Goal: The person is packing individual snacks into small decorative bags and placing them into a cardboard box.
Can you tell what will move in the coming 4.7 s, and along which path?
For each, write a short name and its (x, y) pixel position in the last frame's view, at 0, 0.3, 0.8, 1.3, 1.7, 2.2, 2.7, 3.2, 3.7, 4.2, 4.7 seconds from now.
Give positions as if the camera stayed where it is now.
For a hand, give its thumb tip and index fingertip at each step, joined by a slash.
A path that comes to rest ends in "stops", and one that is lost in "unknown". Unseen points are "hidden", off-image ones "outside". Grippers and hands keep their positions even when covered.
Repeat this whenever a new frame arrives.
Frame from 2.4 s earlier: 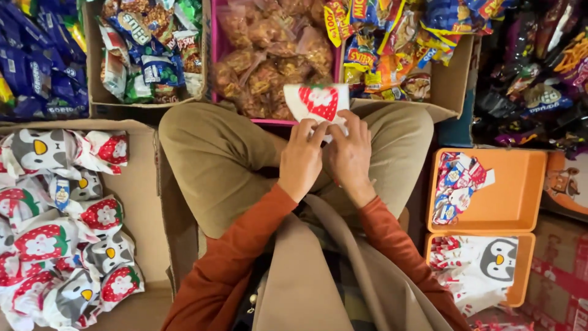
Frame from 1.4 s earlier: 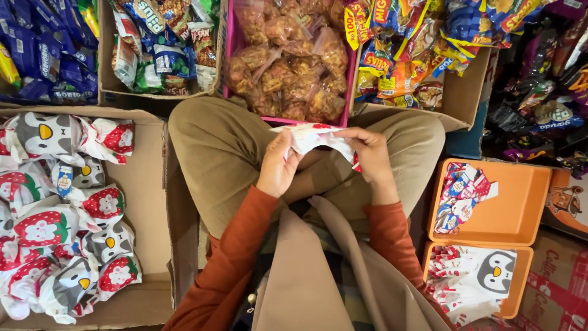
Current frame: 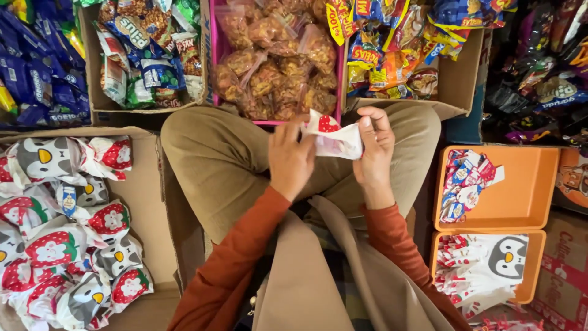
white strawberry-print bag: (333, 136) (330, 135) (342, 124) (446, 120) (448, 106) (236, 103) (262, 111) (257, 123) (210, 142) (178, 141) (127, 132)
clear packet of fried snacks: hidden hidden hidden hidden hidden hidden (306, 68) (268, 125) (226, 140) (184, 157) (129, 144)
brown and white snack packet: (190, 63) (190, 63) (190, 63) (190, 63) (190, 63) (190, 63) (190, 63) (190, 63) (190, 63) (190, 63) (184, 53)
left hand: (315, 140)/(316, 138) (303, 147)/(310, 130) (313, 143)/(325, 115) (399, 128)/(432, 99) (399, 110)/(427, 79) (214, 132)/(210, 101) (238, 137)/(239, 105) (255, 150)/(257, 108) (220, 167)/(223, 126) (169, 170)/(168, 151) (129, 167)/(113, 141)
right hand: (366, 118)/(362, 112) (357, 113)/(358, 102) (369, 128)/(362, 117) (575, 137)/outside (581, 125)/outside (326, 91)/(322, 83) (306, 83)/(316, 62) (270, 150)/(272, 132) (222, 151)/(220, 142) (195, 140)/(184, 137) (195, 77)/(191, 73)

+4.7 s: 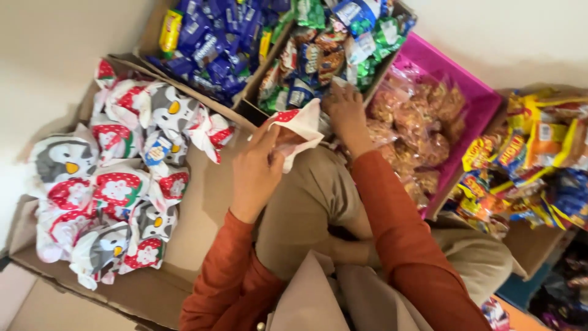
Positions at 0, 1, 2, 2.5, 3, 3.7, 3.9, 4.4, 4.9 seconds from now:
white strawberry-print bag: (296, 129) (317, 170) (331, 171) (327, 179) (322, 174) (305, 177) (297, 169) (267, 132) (208, 34)
brown and white snack packet: (336, 87) (324, 186) (314, 181) (309, 187) (301, 182) (291, 159) (288, 153) (280, 135) (225, 47)
left hand: (275, 156)/(278, 128) (314, 199)/(320, 160) (300, 186)/(322, 157) (287, 170)/(305, 151) (293, 184)/(289, 156) (305, 192)/(310, 168) (291, 187)/(295, 163) (214, 104)/(214, 89) (193, 58)/(181, 28)
right hand: (330, 109)/(326, 103) (318, 188)/(328, 181) (322, 192)/(315, 182) (318, 195)/(309, 187) (310, 190)/(308, 177) (304, 185)/(301, 180) (300, 179)/(302, 172) (288, 127)/(277, 117) (237, 47)/(228, 27)

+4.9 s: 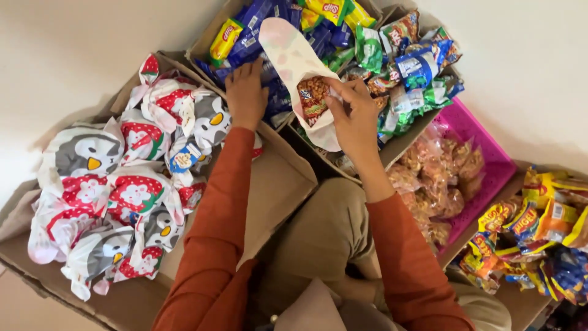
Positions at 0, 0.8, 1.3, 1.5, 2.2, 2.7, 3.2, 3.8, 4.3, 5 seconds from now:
white strawberry-print bag: (303, 85) (375, 213) (404, 278) (408, 275) (395, 268) (436, 294) (438, 280) (478, 317) outside outside
blue cookie packet: hidden (394, 223) (420, 285) (418, 292) (398, 273) (447, 306) hidden hidden hidden hidden
left hand: (261, 87)/(258, 59) (383, 236)/(386, 223) (408, 291)/(407, 273) (414, 291)/(415, 273) (411, 272)/(416, 254) (430, 297)/(444, 288) (426, 295)/(446, 291) outside/(477, 283) outside/(471, 322) outside
right hand: (328, 101)/(325, 83) (400, 228)/(393, 217) (419, 292)/(426, 288) (414, 295)/(422, 293) (384, 298)/(412, 274) (467, 311)/(472, 303) (438, 292)/(432, 282) (486, 319)/(488, 314) (529, 314)/(528, 312) outside

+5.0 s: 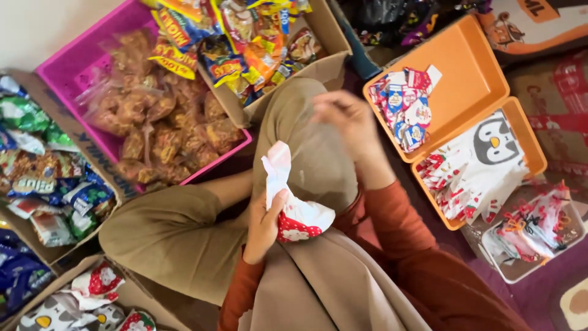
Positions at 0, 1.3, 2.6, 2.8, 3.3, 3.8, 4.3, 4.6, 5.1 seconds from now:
white strawberry-print bag: (296, 210) (287, 195) (253, 199) (254, 200) (249, 193) (252, 194) stops
blue and white paper tag: hidden (299, 156) hidden hidden hidden (242, 170) (252, 167) (235, 162) hidden
left hand: (284, 193)/(286, 205) (277, 171)/(279, 194) (250, 195)/(247, 188) (256, 198)/(248, 193) (251, 192)/(245, 194) (247, 193)/(248, 196) (240, 194)/(247, 199) (231, 193)/(240, 180) (241, 194)/(244, 179)
right hand: (319, 109)/(317, 99) (306, 163)/(298, 151) (253, 189)/(245, 168) (258, 190)/(254, 173) (248, 181)/(253, 162) (250, 172)/(247, 162) (255, 174)/(255, 171) (250, 164)/(250, 162) (246, 195)/(243, 186)

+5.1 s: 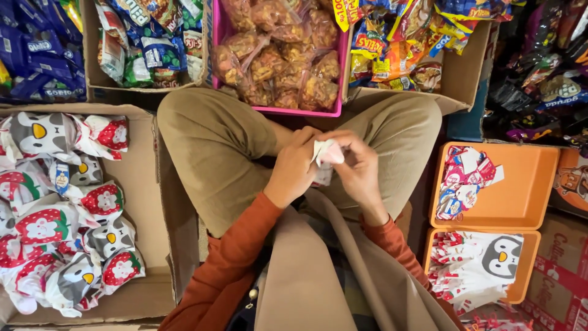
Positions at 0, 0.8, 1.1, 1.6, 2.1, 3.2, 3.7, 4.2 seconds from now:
white strawberry-print bag: (324, 161) (328, 161) (333, 159) (336, 149) (340, 152) outside (8, 125) outside
blue and white paper tag: hidden hidden (338, 135) (353, 123) (349, 128) hidden hidden hidden
left hand: (316, 152)/(329, 141) (320, 143)/(322, 150) (334, 150)/(328, 145) (313, 159)/(307, 158) (338, 168)/(336, 134) outside outside (175, 120)/(114, 102)
right hand: (323, 155)/(328, 147) (341, 146)/(332, 152) (343, 147)/(336, 148) (373, 127)/(377, 118) (392, 117)/(398, 109) unknown

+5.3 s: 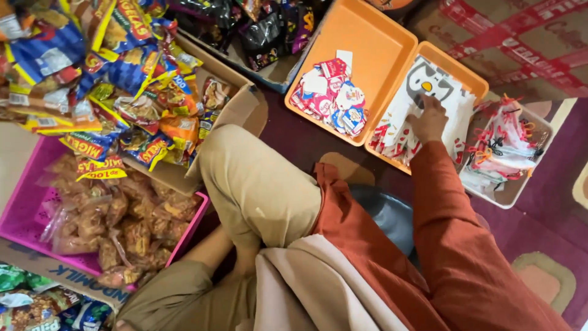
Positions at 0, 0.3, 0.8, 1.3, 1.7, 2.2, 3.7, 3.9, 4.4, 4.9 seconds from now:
white penguin-print bag: (425, 89) (425, 89) (432, 98) (401, 68) (126, 175) (150, 211) (158, 246) (170, 233) (167, 247) (159, 257)
right hand: (408, 115)/(420, 95) (418, 124)/(423, 100) (418, 123)/(429, 112) (404, 94)/(402, 88) (177, 179)/(173, 177) (194, 214)/(175, 212) (164, 187)/(161, 184) (161, 172)/(160, 173) (171, 199)/(169, 200) (162, 248)/(161, 251)

